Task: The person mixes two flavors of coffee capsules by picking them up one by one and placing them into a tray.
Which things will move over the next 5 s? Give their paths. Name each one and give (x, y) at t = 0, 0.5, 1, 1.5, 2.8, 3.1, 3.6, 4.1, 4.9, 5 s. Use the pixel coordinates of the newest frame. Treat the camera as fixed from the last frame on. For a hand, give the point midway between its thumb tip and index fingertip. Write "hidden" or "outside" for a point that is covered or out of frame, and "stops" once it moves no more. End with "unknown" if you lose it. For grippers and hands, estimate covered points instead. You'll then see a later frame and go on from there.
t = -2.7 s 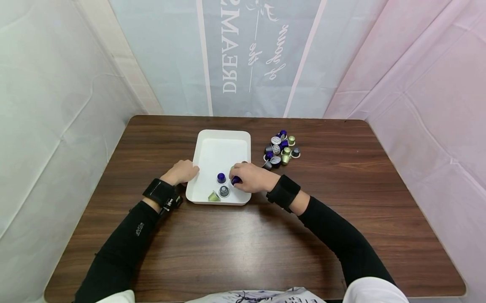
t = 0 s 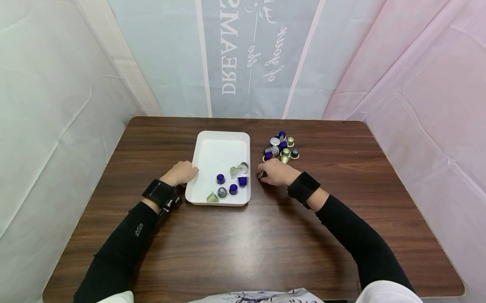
dark gray coffee capsule: (261, 174) (262, 169) (259, 167) (251, 170) (234, 182) stops
purple coffee capsule: (275, 161) (275, 161) (275, 161) (275, 161) (275, 161) (275, 161) (275, 162) (274, 162) (271, 170) (271, 171)
right hand: (264, 178) (263, 173) (258, 170) (248, 174) (237, 178) (246, 173) (265, 167) (274, 164) (271, 172) (271, 173)

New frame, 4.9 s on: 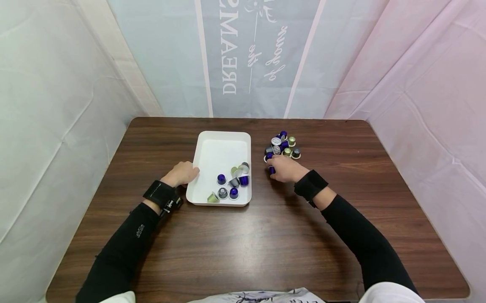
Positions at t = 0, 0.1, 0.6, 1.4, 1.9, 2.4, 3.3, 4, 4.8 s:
purple coffee capsule: (272, 170) (272, 171) (271, 172) (261, 167) (250, 170) (237, 176) (234, 182) stops
right hand: (272, 172) (272, 173) (271, 173) (260, 170) (248, 175) (236, 180) (246, 169) (280, 160) (283, 163)

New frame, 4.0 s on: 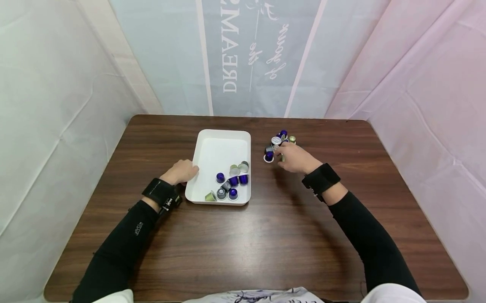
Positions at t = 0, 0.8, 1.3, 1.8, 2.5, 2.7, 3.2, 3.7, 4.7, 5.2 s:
green coffee capsule: (284, 160) (283, 160) (281, 165) (277, 164) (256, 163) (254, 163) (247, 161) (241, 162) (236, 163) (241, 173)
right hand: (280, 160) (283, 163) (282, 169) (276, 166) (255, 165) (252, 164) (246, 164) (239, 166) (233, 167) (252, 160)

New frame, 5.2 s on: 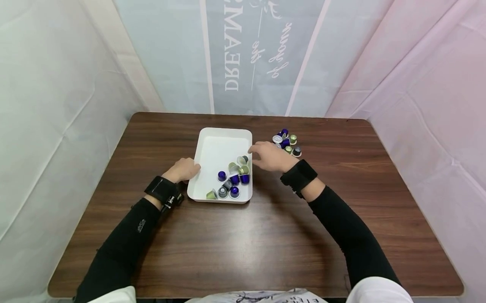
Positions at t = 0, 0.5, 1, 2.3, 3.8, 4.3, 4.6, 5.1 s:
purple coffee capsule: (270, 154) (270, 154) (270, 155) (265, 157) (236, 162) (229, 165) (227, 166) (219, 169)
right hand: (254, 158) (276, 152) (273, 154) (266, 158) (235, 165) (228, 168) (227, 168) (232, 163)

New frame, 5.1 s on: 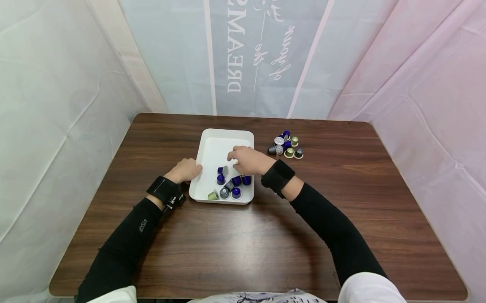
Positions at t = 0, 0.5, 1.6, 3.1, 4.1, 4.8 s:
dark gray coffee capsule: (298, 153) hidden (298, 152) (299, 157) (283, 152) (263, 159)
right hand: (234, 164) (261, 155) (303, 148) (301, 159) (284, 155) (264, 161)

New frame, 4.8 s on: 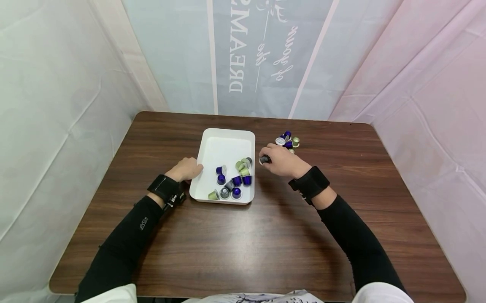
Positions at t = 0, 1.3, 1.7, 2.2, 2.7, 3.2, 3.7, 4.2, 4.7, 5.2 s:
dark gray coffee capsule: (264, 159) (236, 168) (225, 170) stops
green coffee capsule: (292, 151) (292, 151) (292, 151) (292, 151) (292, 151) (292, 151) (289, 154) (289, 157) (284, 156) (273, 157)
right hand: (265, 162) (236, 170) (237, 169) (257, 162) (281, 153) (290, 150) (292, 154) (293, 157) (286, 157) (275, 157)

